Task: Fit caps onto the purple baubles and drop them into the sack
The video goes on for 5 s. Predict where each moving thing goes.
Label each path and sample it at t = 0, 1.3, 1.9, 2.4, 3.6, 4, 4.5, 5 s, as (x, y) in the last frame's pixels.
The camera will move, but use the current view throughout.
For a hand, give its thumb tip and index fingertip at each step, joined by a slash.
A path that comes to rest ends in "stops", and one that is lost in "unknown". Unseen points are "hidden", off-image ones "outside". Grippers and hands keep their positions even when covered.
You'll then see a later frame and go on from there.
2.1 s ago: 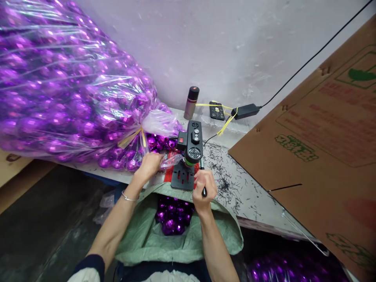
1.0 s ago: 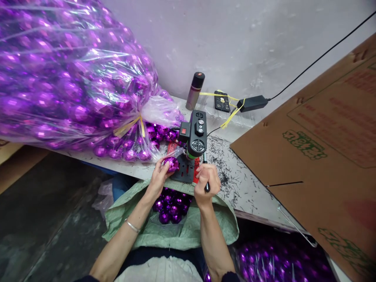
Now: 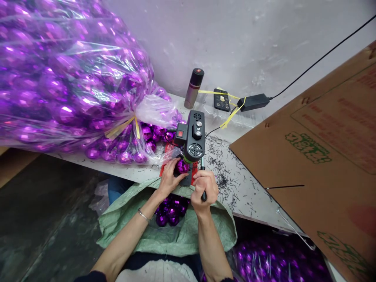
black press lever handle: (204, 194) (199, 192) (211, 188) (204, 193) (213, 186) (212, 188) (202, 194) (199, 194)
purple bauble: (183, 166) (183, 166) (182, 178) hidden hidden hidden hidden hidden
left hand: (187, 172)/(181, 159) (186, 171)/(181, 158) (184, 188)/(182, 171) (152, 148)/(153, 142) (183, 173)/(176, 161) (186, 175)/(180, 162) (187, 173)/(181, 160) (187, 172)/(181, 160)
right hand: (199, 179)/(192, 185) (197, 183)/(189, 186) (206, 170)/(197, 181) (202, 176)/(193, 187) (207, 166)/(200, 181) (206, 169)/(197, 180) (199, 180)/(191, 185) (197, 184)/(189, 186)

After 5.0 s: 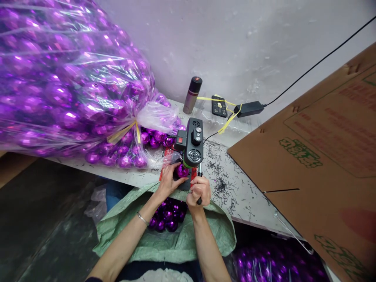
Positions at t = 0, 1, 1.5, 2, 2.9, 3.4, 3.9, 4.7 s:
black press lever handle: (199, 198) (212, 190) (204, 196) (204, 197) (210, 194) (208, 196) (200, 199) (198, 198)
purple bauble: (183, 171) (178, 180) hidden hidden hidden hidden hidden hidden
purple bauble: hidden hidden hidden (156, 138) (178, 167) (183, 171) stops
left hand: (187, 177)/(181, 164) (182, 190)/(178, 176) (161, 132)/(156, 128) (163, 137)/(158, 131) (181, 172)/(175, 162) (185, 177)/(181, 163) stops
right hand: (197, 188)/(189, 190) (206, 174)/(198, 187) (202, 180)/(193, 191) (201, 181)/(193, 190) (205, 176)/(196, 187) (203, 180)/(195, 187) (198, 187)/(189, 189) (198, 188)/(189, 190)

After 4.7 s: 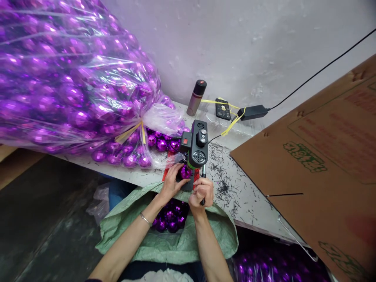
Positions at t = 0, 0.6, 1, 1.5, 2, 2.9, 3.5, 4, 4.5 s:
black press lever handle: (202, 199) (216, 192) (206, 198) (207, 198) (218, 191) (210, 198) (203, 199) (202, 199) (215, 193)
purple bauble: hidden hidden hidden (159, 146) (174, 169) (185, 171) stops
left hand: (188, 178)/(184, 165) (184, 185)/(181, 172) (163, 154)/(163, 145) (165, 151)/(157, 136) (180, 172)/(175, 162) (188, 176)/(185, 163) (190, 176)/(185, 164) (189, 176)/(185, 163) (188, 180)/(185, 167)
right hand: (202, 189)/(193, 191) (211, 177)/(201, 186) (204, 183)/(196, 192) (205, 182)/(197, 192) (212, 172)/(204, 186) (205, 182)/(196, 189) (201, 188)/(192, 191) (201, 189)/(193, 191) (209, 179)/(200, 187)

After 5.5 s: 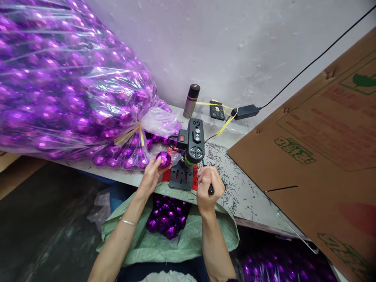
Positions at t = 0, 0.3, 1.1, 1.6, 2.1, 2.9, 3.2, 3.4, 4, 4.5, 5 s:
black press lever handle: (210, 188) (212, 187) (203, 195) (201, 196) (197, 195) (204, 193) (205, 193) (212, 186) (211, 188) stops
purple bauble: (163, 160) (174, 170) (184, 172) (184, 172) (184, 172) hidden hidden hidden hidden hidden hidden
purple bauble: hidden hidden hidden hidden hidden hidden hidden (162, 158) (179, 170) (182, 170) (183, 171)
left hand: (162, 157)/(164, 156) (177, 171)/(173, 164) (188, 177)/(182, 165) (188, 177)/(182, 165) (188, 176)/(182, 164) (167, 147)/(169, 140) unknown
right hand: (206, 172)/(198, 183) (206, 169)/(199, 180) (201, 182)/(193, 187) (199, 186)/(191, 189) (198, 186)/(190, 190) (202, 179)/(194, 188) (203, 178)/(195, 188) (205, 170)/(199, 183) (206, 171)/(199, 183) (205, 172)/(198, 184) (205, 174)/(197, 184)

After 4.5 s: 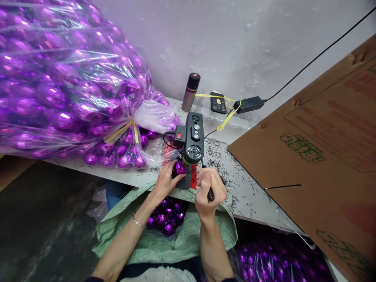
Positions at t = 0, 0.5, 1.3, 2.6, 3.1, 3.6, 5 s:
black press lever handle: (210, 193) (209, 194) (199, 198) (198, 196) (196, 196) (204, 195) (202, 195)
purple bauble: (180, 168) (181, 168) (181, 169) (181, 168) (182, 168) (177, 196) hidden
left hand: (183, 173)/(178, 161) (184, 175)/(180, 162) (184, 175)/(180, 161) (183, 174)/(180, 161) (183, 172)/(179, 160) (178, 204)/(177, 186) (162, 167)/(164, 163)
right hand: (204, 174)/(196, 187) (204, 176)/(195, 187) (198, 184)/(190, 190) (198, 187)/(189, 189) (196, 186)/(187, 190) (201, 177)/(192, 184) (197, 179)/(189, 187)

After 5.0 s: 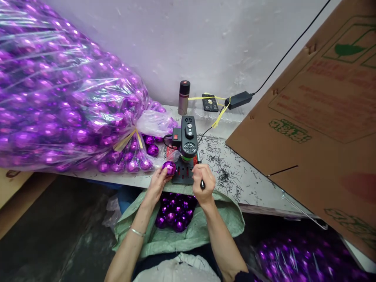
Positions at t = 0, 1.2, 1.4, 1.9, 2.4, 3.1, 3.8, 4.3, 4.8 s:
black press lever handle: (202, 183) (201, 186) (201, 186) (200, 187) (197, 188) (207, 176) (203, 182) stops
purple bauble: (169, 169) (185, 167) (185, 167) (185, 167) (185, 169) (178, 193) hidden hidden hidden
left hand: (167, 167)/(168, 165) (187, 172)/(181, 160) (187, 173)/(182, 161) (187, 172)/(182, 161) (187, 171)/(181, 161) (181, 202)/(176, 186) (184, 209)/(182, 198) unknown
right hand: (196, 171)/(191, 179) (197, 174)/(191, 181) (197, 176)/(191, 181) (197, 177)/(191, 182) (196, 179)/(190, 183) (199, 161)/(196, 174) (198, 169)/(193, 178) stops

